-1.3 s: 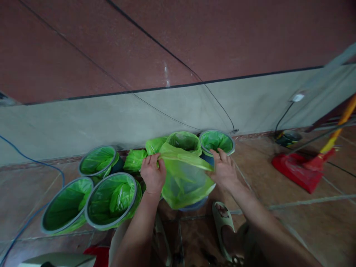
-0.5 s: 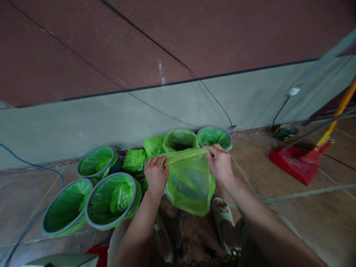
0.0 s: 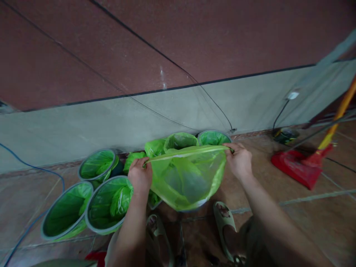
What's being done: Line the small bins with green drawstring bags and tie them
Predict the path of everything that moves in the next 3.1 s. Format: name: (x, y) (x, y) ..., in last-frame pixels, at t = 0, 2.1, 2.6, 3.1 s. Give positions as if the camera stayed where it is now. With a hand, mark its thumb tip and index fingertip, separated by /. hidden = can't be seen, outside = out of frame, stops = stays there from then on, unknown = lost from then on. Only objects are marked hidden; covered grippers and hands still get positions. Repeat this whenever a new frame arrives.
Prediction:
green drawstring bag: (187, 177) hidden (199, 207) (196, 200)
right hand: (227, 149)/(222, 146) (193, 258)/(186, 250) (217, 182)/(216, 188) (232, 178)/(231, 171)

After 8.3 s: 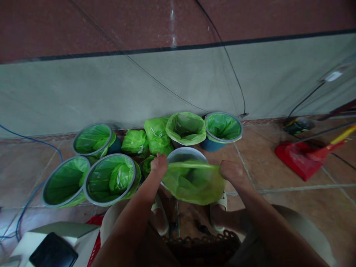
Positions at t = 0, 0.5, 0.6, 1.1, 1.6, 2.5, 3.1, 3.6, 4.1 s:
green drawstring bag: (194, 182) (190, 183) (191, 183) (192, 183) (194, 183) (195, 181) (196, 177) (195, 174) (200, 181)
left hand: (164, 161)/(165, 159) (171, 168)/(174, 168) (171, 167)/(174, 168) (182, 158)/(184, 160) (187, 159)/(186, 162) (188, 160)/(189, 160) (177, 158)/(180, 157) (172, 154)/(173, 154) (187, 161)/(189, 159)
right hand: (219, 168)/(219, 168) (205, 171)/(204, 172) (207, 169)/(205, 171) (200, 165)/(199, 152) (201, 160)/(197, 159) (199, 163)/(197, 155) (210, 154)/(205, 152) (211, 160)/(211, 155) (199, 162)/(196, 158)

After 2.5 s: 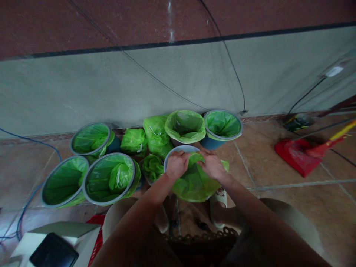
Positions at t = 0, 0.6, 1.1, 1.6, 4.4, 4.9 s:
green drawstring bag: (195, 179) (196, 175) (195, 172) (200, 179) (188, 179) (186, 170)
left hand: (188, 158)/(188, 159) (177, 156)/(180, 155) (171, 152)/(172, 152) (187, 159)/(189, 157) unknown
right hand: (199, 161)/(197, 153) (209, 152)/(204, 150) (211, 158)/(211, 152) (199, 160)/(196, 156) (205, 163)/(203, 165) (200, 147)/(198, 149)

